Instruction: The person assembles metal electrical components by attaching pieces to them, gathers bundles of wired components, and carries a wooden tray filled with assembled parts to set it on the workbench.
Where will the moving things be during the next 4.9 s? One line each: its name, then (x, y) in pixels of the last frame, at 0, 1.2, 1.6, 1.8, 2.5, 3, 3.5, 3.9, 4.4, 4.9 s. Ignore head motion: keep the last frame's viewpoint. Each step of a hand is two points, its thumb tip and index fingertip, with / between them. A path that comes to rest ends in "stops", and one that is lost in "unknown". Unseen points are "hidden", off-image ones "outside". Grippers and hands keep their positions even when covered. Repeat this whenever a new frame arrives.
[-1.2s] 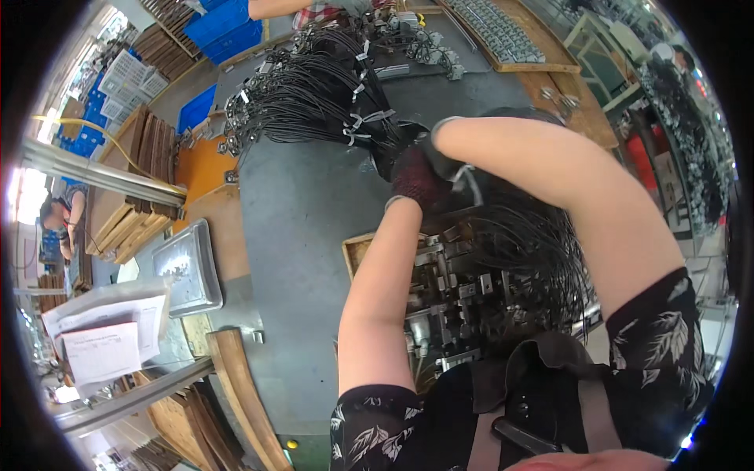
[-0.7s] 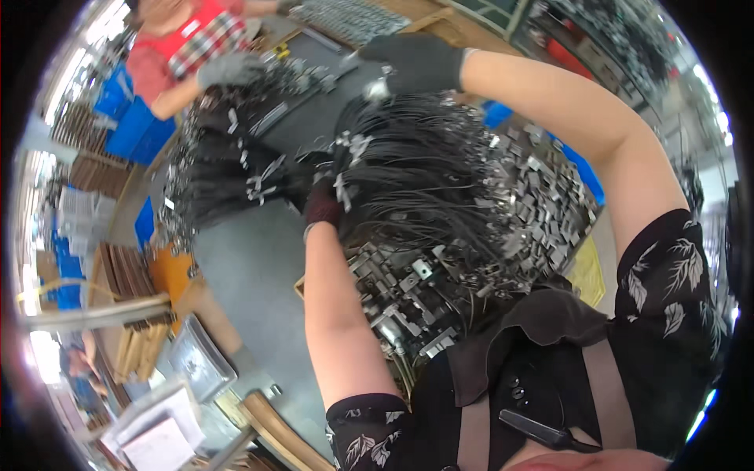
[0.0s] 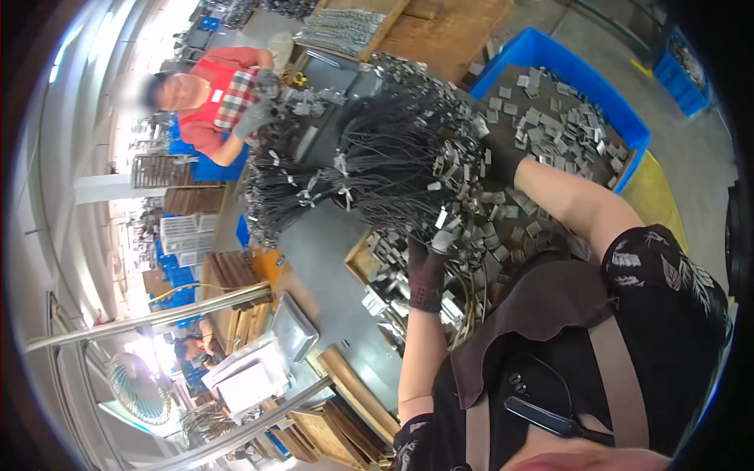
bundle of black wires with metal ends: (406, 183) (399, 189) (394, 201) (395, 235) (395, 235) (395, 235) hidden hidden hidden hidden
left hand: (443, 235)/(430, 217) (435, 172)/(451, 166) (419, 210)/(429, 207) (454, 257)/(451, 256) (509, 294)/(497, 291) (547, 349)/(528, 346) (573, 426)/(554, 414) (607, 452)/(585, 452) (637, 425)/(639, 418) (654, 409)/(657, 401)
right hand: (460, 129)/(450, 134) (462, 168)/(445, 185) (447, 189)/(439, 204) (455, 191)/(446, 202) (459, 210)/(457, 218) (484, 128)/(471, 127) (494, 308)/(481, 312) (559, 465)/(568, 460) (580, 453)/(574, 448) outside

